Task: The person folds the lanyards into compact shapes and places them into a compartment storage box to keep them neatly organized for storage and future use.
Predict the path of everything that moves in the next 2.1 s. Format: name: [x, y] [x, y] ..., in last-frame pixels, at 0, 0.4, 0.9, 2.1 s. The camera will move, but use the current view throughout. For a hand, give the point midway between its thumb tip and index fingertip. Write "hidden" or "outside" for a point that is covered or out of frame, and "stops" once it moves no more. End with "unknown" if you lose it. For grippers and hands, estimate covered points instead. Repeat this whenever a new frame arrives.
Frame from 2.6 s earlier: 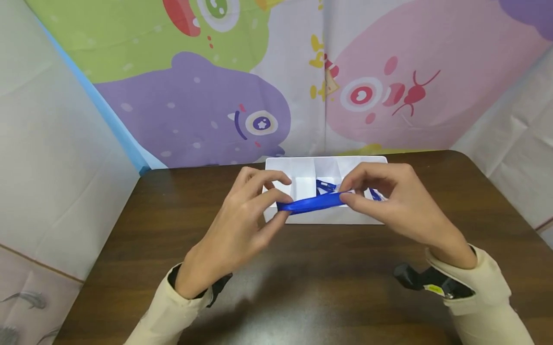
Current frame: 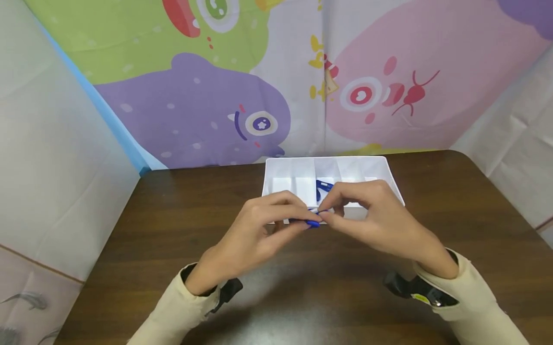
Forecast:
blue fabric lanyard: [313, 220] [299, 216] [310, 210] [276, 178]
left hand: [309, 219] [299, 209] [299, 211] [283, 216]
right hand: [318, 214] [305, 217] [318, 210] [284, 178]

